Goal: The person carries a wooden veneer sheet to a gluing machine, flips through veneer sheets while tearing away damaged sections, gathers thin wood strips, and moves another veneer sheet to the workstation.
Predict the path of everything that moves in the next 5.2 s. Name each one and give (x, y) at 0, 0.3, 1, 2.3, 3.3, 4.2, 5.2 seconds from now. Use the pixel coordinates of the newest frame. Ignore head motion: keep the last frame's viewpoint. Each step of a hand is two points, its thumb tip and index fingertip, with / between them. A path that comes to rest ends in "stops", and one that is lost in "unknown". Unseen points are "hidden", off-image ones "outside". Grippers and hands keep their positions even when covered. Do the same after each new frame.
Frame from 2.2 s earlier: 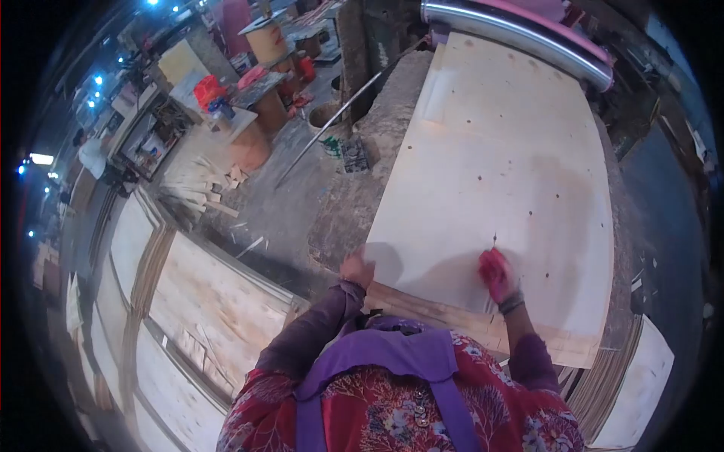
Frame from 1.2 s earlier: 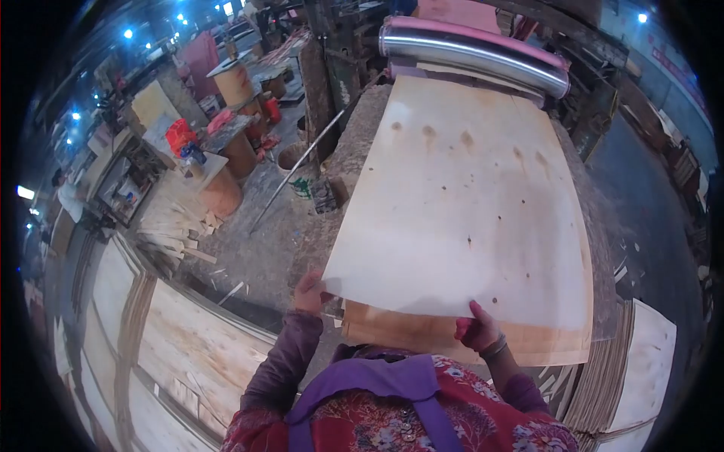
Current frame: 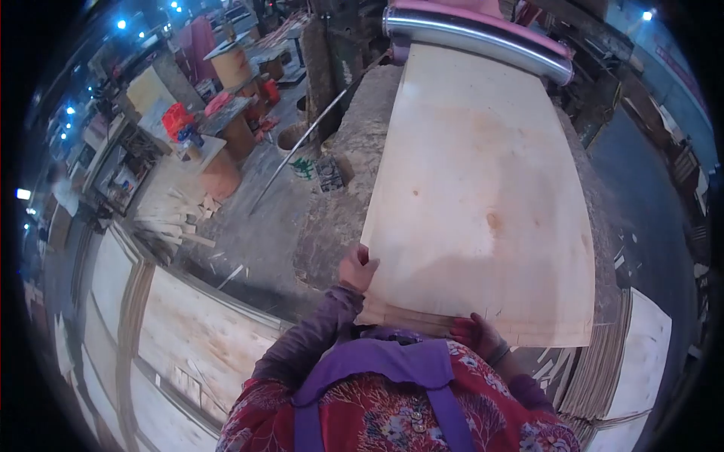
pale veneer sheet with orange knot: (481, 186) (482, 190) (490, 135) (490, 69) hidden hidden hidden
tan veneer sheet with brown stain: hidden hidden (464, 283) (489, 201) (494, 197) (487, 121) (490, 67)
pale veneer sheet with brown spots: hidden hidden hidden hidden hidden (464, 261) (484, 201)
left hand: (376, 260)/(368, 256) (371, 251)/(366, 246) (359, 279)/(355, 271) (383, 277)/(369, 263) (364, 253)/(365, 247) (370, 289)/(360, 273) (362, 268)/(358, 248)
right hand: (477, 312)/(458, 320) (501, 307)/(478, 310) (508, 223)/(499, 240) (487, 321)/(470, 322) (506, 323)/(484, 329) (495, 194)/(486, 195) (511, 323)/(492, 324)

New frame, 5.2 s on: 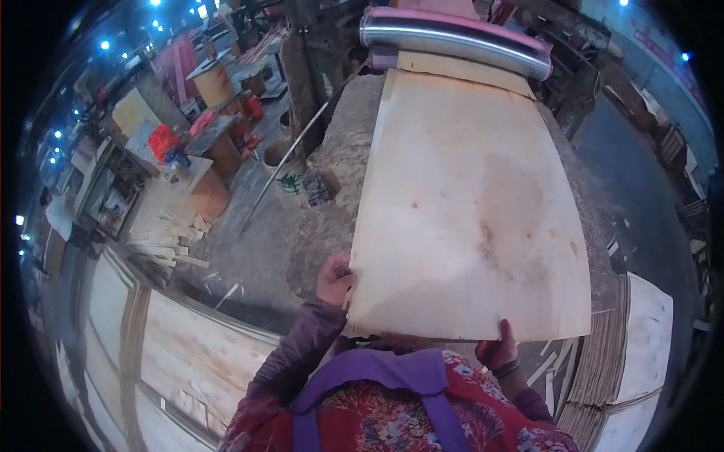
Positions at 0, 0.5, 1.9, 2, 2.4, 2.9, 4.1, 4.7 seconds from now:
pale veneer sheet with brown spots: (469, 203) (483, 164) (453, 92) (453, 92) (453, 92) hidden hidden hidden
tan veneer sheet with dark smudges: hidden (467, 214) (467, 214) (467, 214) (468, 208) (472, 197) (438, 283) (438, 283)
left hand: (354, 279)/(349, 260) (334, 263)/(334, 263) (363, 292)/(354, 282) (364, 290)/(355, 281) (364, 269)/(365, 265) (357, 265)/(360, 262) (252, 403)/(260, 394) outside
right hand: (507, 321)/(488, 323) (511, 260)/(502, 274) (485, 287)/(471, 289) (486, 312)/(470, 317) (497, 330)/(473, 340) (506, 309)/(493, 313) (369, 404)/(364, 404) (278, 435)/(278, 429)

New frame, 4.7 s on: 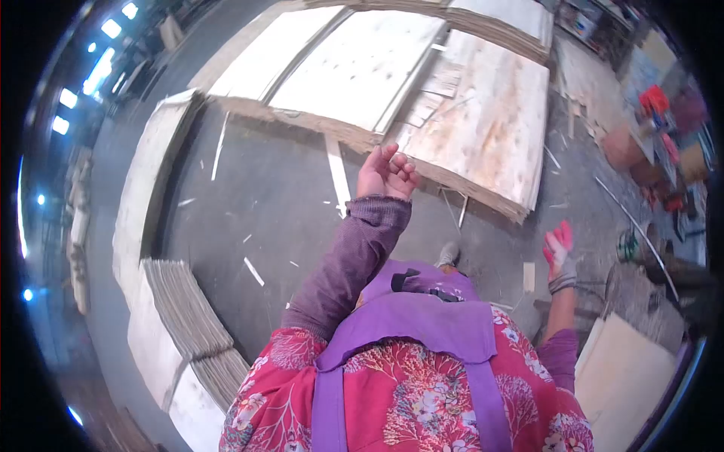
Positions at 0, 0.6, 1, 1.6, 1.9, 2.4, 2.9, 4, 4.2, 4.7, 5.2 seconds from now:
batch of knotty white veneer sheets: (356, 66) (356, 66) (356, 66) (356, 66) (350, 83) (351, 72) (357, 84) (360, 64) (359, 62) (350, 72) (367, 86)
left hand: (378, 147)/(395, 147) (345, 180)/(349, 182) (311, 161)/(316, 164) (293, 163)/(298, 166) (312, 159)/(316, 162) (323, 91)/(334, 93) (337, 114)/(342, 120) (338, 94)/(342, 100) (344, 117)/(350, 122) (353, 140)/(362, 148) (331, 123)/(331, 123)
right hand: (557, 228)/(553, 225) (481, 131)/(471, 140) (407, 103)/(406, 114) (381, 105)/(397, 116) (384, 107)/(394, 117) (357, 69)/(360, 74) (381, 106)/(390, 119) (385, 76)/(385, 82) (398, 90)/(401, 95) (409, 101)/(412, 109) (446, 91)/(449, 107)

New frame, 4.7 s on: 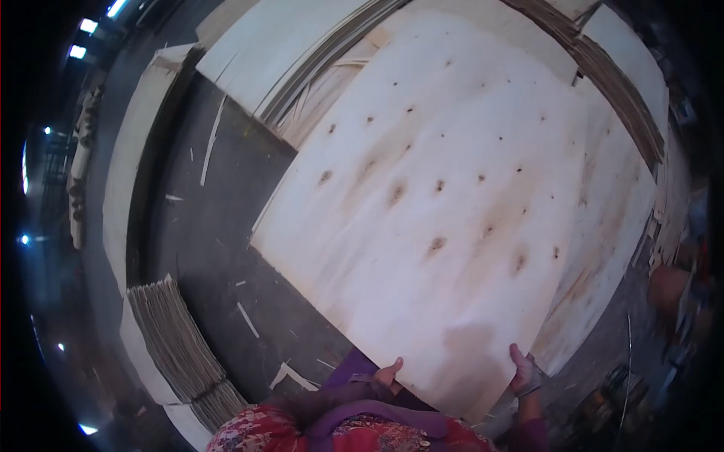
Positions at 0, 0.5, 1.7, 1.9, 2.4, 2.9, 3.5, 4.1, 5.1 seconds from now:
batch of knotty white veneer sheets: (441, 192) (455, 198) (465, 200) (480, 214) (507, 291) (457, 364) outside hidden outside
left hand: (403, 358)/(412, 358) (373, 299)/(372, 285) (332, 227)/(333, 220) (330, 229)/(331, 220) (323, 249)/(324, 233) (336, 268)/(340, 252) (405, 404)/(424, 395) unknown
right hand: (516, 345)/(511, 337) (570, 329)/(556, 333) (563, 329)/(559, 322) (568, 334)/(567, 321) (561, 361)/(565, 345) (513, 406)/(527, 393) outside outside outside

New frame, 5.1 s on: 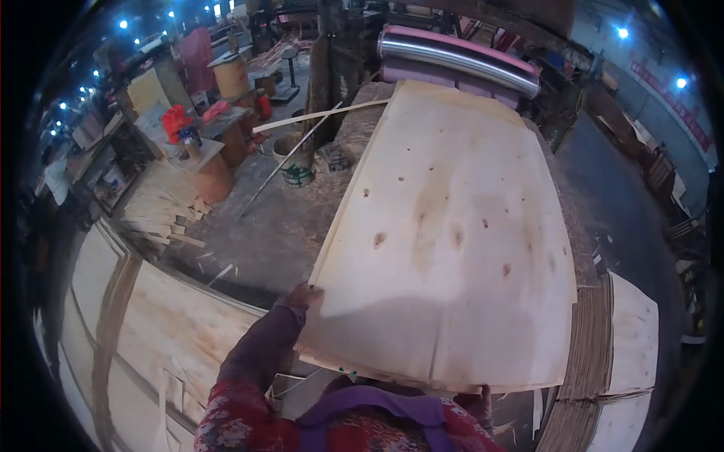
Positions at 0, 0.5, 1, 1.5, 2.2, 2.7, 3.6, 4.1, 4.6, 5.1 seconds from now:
batch of knotty white veneer sheets: (452, 226) (462, 210) (462, 172) (465, 174) (461, 174) (442, 154) stops
long thin wood strip: (322, 113) (322, 113) (322, 113) (322, 113) (322, 113) (324, 77) (321, 85) (258, 189) (203, 258) (201, 442)
left hand: (322, 294)/(319, 290) (342, 268)/(335, 267) (363, 223)/(360, 217) (303, 235)/(309, 232) (281, 188)/(285, 185) (289, 123)/(283, 114) (275, 147)/(271, 152) (196, 291)/(192, 298) (207, 340)/(213, 344) outside
right hand: (487, 385)/(473, 379) (516, 347)/(504, 345) (523, 271)/(514, 277) (507, 285)/(498, 291) (486, 277)/(488, 289) (384, 191)/(399, 180) (381, 194)/(399, 182) (371, 198)/(381, 186) (374, 208)/(379, 191) (292, 288)/(292, 277)

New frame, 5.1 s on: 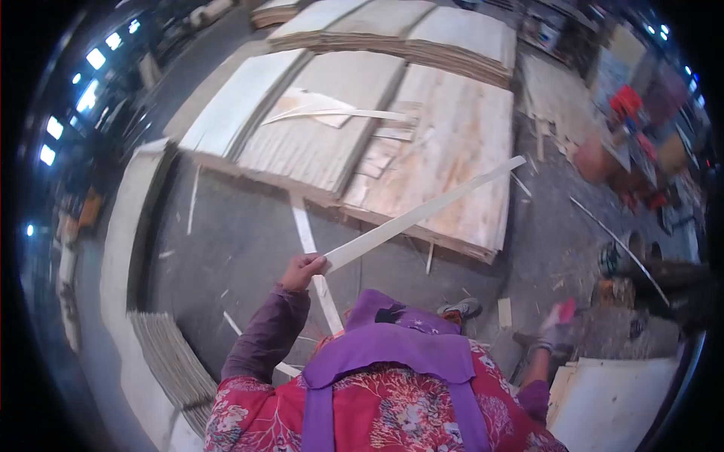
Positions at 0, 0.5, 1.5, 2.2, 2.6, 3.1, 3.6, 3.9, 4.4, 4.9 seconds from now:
long thin wood strip: (424, 210) (337, 251) (241, 182) (196, 169) (214, 157) (246, 168) (246, 171) (234, 158) (231, 151) (247, 354)
split thin wood strip: (339, 112) (339, 112) (339, 112) (339, 112) (339, 112) (339, 112) (303, 161) (300, 175) (364, 163) (365, 451)
left hand: (323, 260)/(329, 264) (298, 334)/(304, 336) (295, 294)/(299, 291) (212, 251)/(216, 249) (211, 214)/(214, 214) (204, 186)/(206, 188) (208, 192)/(210, 193) (197, 198)/(199, 200) (185, 205)/(189, 203) (200, 267)/(203, 271)
right hand: (558, 305)/(564, 301) (361, 232)/(357, 241) (261, 226)/(261, 232) (384, 197)/(390, 198) (308, 148)/(317, 143) (288, 105)/(292, 94) (289, 143)/(298, 141) (270, 155)/(276, 160) (269, 194)/(271, 200) (250, 410)/(268, 410)

